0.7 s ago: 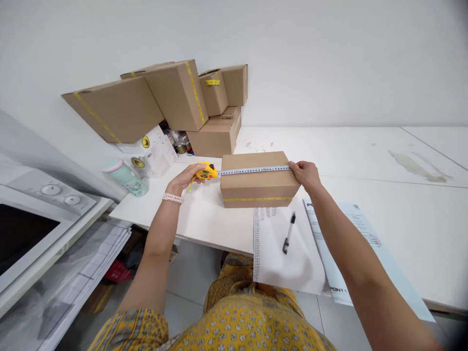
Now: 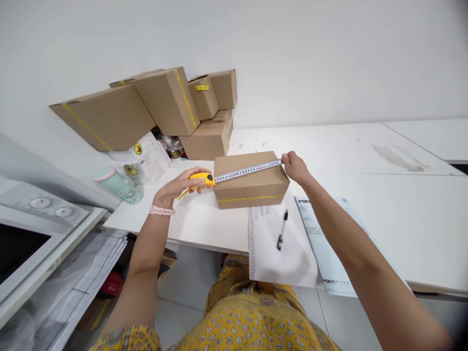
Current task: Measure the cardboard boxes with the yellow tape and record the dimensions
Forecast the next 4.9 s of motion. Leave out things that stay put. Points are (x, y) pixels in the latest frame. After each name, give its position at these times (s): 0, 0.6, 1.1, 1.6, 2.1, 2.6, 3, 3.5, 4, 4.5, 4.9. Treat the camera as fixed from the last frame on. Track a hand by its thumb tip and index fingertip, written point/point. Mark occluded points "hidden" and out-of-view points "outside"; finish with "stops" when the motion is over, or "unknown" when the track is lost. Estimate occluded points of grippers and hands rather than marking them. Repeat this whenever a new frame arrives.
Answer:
yellow tape measure: (203, 180) (256, 207) (259, 207) (257, 207) (224, 205) (208, 203) (221, 199) (253, 246) (255, 246) (261, 249) (251, 248)
left hand: (206, 183)/(211, 176) (254, 192)/(258, 197) (260, 192)/(262, 196) (264, 197)/(260, 199) (231, 204)/(223, 191) (209, 198)/(206, 191) (222, 199)/(219, 184) (254, 243)/(255, 230) (260, 246)/(256, 231) (266, 248)/(261, 232) (253, 248)/(250, 228)
right hand: (283, 154)/(282, 162) (259, 140)/(253, 147) (249, 154)/(247, 154) (249, 155)/(247, 154) (283, 146)/(278, 145) (291, 173)/(284, 166) (283, 158)/(282, 154) (287, 164)/(272, 153) (274, 166)/(258, 157) (273, 166)/(258, 158) (267, 170)/(264, 154)

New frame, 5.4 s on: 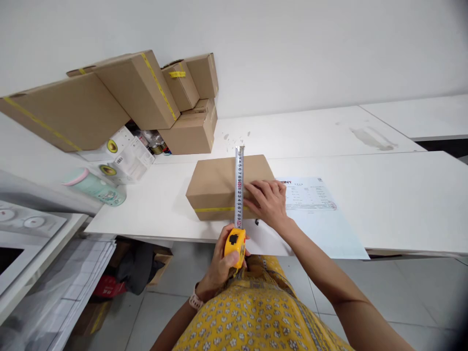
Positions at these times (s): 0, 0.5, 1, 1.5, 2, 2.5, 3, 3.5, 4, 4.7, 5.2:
yellow tape measure: (235, 247) (243, 253) (214, 205) (228, 178) (239, 166) (243, 164) (244, 162) (248, 162) (266, 158) (254, 156) (254, 156)
cardboard box with yellow tape stripe: (230, 188) (231, 185) (231, 185) (236, 175) (248, 165) (250, 164) (250, 163) (252, 163) (262, 161) stops
black and clear pen: (257, 221) (257, 221) (257, 221) (257, 221) (257, 221) (257, 221) (273, 231) (275, 236) (281, 235) (326, 221) (280, 202)
white spiral notebook: (266, 232) (266, 232) (266, 232) (257, 221) (257, 217) (254, 220) (254, 217) (261, 216) (267, 215) stops
light blue printed document: (320, 215) (320, 215) (320, 215) (320, 215) (309, 201) (312, 222) (314, 224) (320, 212) (326, 210) stops
left hand: (237, 251)/(237, 227) (250, 270)/(245, 229) (228, 215)/(210, 188) (234, 191)/(235, 177) (246, 178)/(244, 163) (252, 175)/(250, 160) (251, 172)/(250, 159) (255, 171)/(254, 158) (272, 168)/(272, 155) (260, 234)/(263, 209) (268, 251)/(263, 219)
right hand: (246, 196)/(244, 185) (271, 178)/(264, 173) (261, 217)/(258, 221) (262, 216)/(259, 213) (271, 212)/(269, 209) (281, 223)/(276, 218) (264, 250)/(261, 236) (278, 244)/(267, 238) (283, 244)/(271, 239) (307, 243)/(312, 230) (270, 192)/(269, 201)

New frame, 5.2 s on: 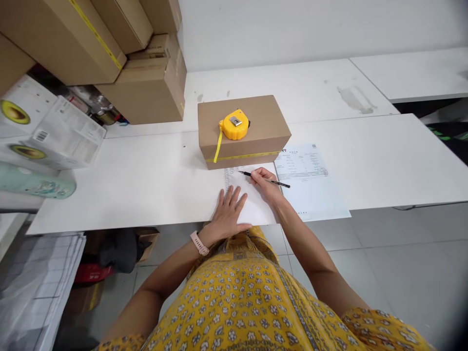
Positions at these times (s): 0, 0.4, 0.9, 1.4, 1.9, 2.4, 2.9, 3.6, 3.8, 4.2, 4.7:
black and clear pen: (265, 179) (270, 171) (263, 165) (261, 166) (261, 166) (262, 167) stops
left hand: (252, 226)/(246, 195) (243, 198)/(242, 182) (243, 195)/(241, 180) unknown
right hand: (254, 168)/(253, 177) (246, 168)/(248, 172) stops

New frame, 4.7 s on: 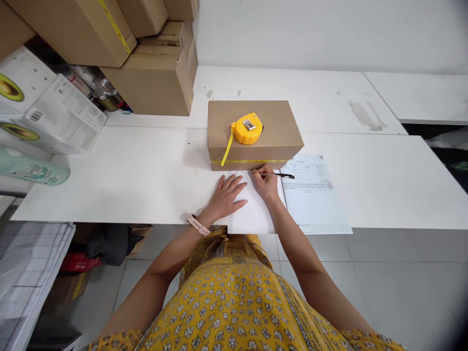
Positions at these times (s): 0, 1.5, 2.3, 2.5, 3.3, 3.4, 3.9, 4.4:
yellow tape measure: (248, 129) (248, 129) (246, 129) (259, 171) (190, 118) (190, 119) (192, 121) (191, 124)
black and clear pen: (273, 175) (282, 184) (270, 196) stops
right hand: (254, 171)/(259, 175) (264, 172)/(266, 178) (280, 185)/(276, 176) (291, 183)/(281, 174) (306, 118)/(313, 126) (299, 121)/(304, 127) (292, 123)/(291, 128) (291, 123)/(295, 131)

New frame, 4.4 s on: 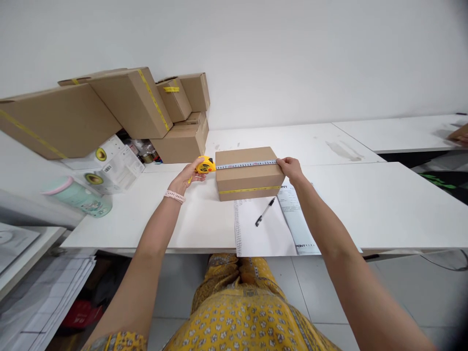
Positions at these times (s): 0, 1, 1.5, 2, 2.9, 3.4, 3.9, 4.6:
yellow tape measure: (205, 166) (261, 197) (250, 200) (215, 195) (242, 213) (238, 212) (239, 212) (239, 231)
cardboard box with yellow tape stripe: (250, 174) (250, 174) (250, 174) (245, 173) (245, 164) (245, 163) (245, 162) (243, 178)
left hand: (206, 158)/(208, 164) (269, 185)/(265, 189) (261, 197)/(252, 192) (223, 194)/(213, 187) (250, 219)/(245, 204) (244, 214)/(241, 204) (246, 216)/(242, 203) (247, 243)/(243, 220)
right hand: (276, 160)/(281, 165) (246, 149)/(248, 151) (256, 138)/(257, 141) (283, 170)/(278, 167) (270, 144)/(269, 146) (268, 147)/(258, 138) (261, 150)/(249, 139) (256, 178)/(256, 168)

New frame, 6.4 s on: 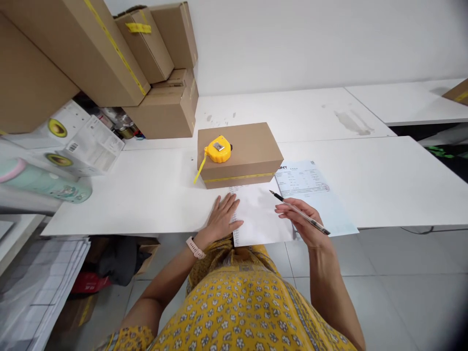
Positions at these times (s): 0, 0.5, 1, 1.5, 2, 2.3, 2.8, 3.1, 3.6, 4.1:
black and clear pen: (300, 213) (264, 197) (263, 189) (261, 189) (262, 189) (261, 189) (261, 189) (262, 189) (264, 189) (262, 182)
right hand: (286, 209)/(283, 204) (245, 189)/(246, 191) (244, 185)/(249, 190) stops

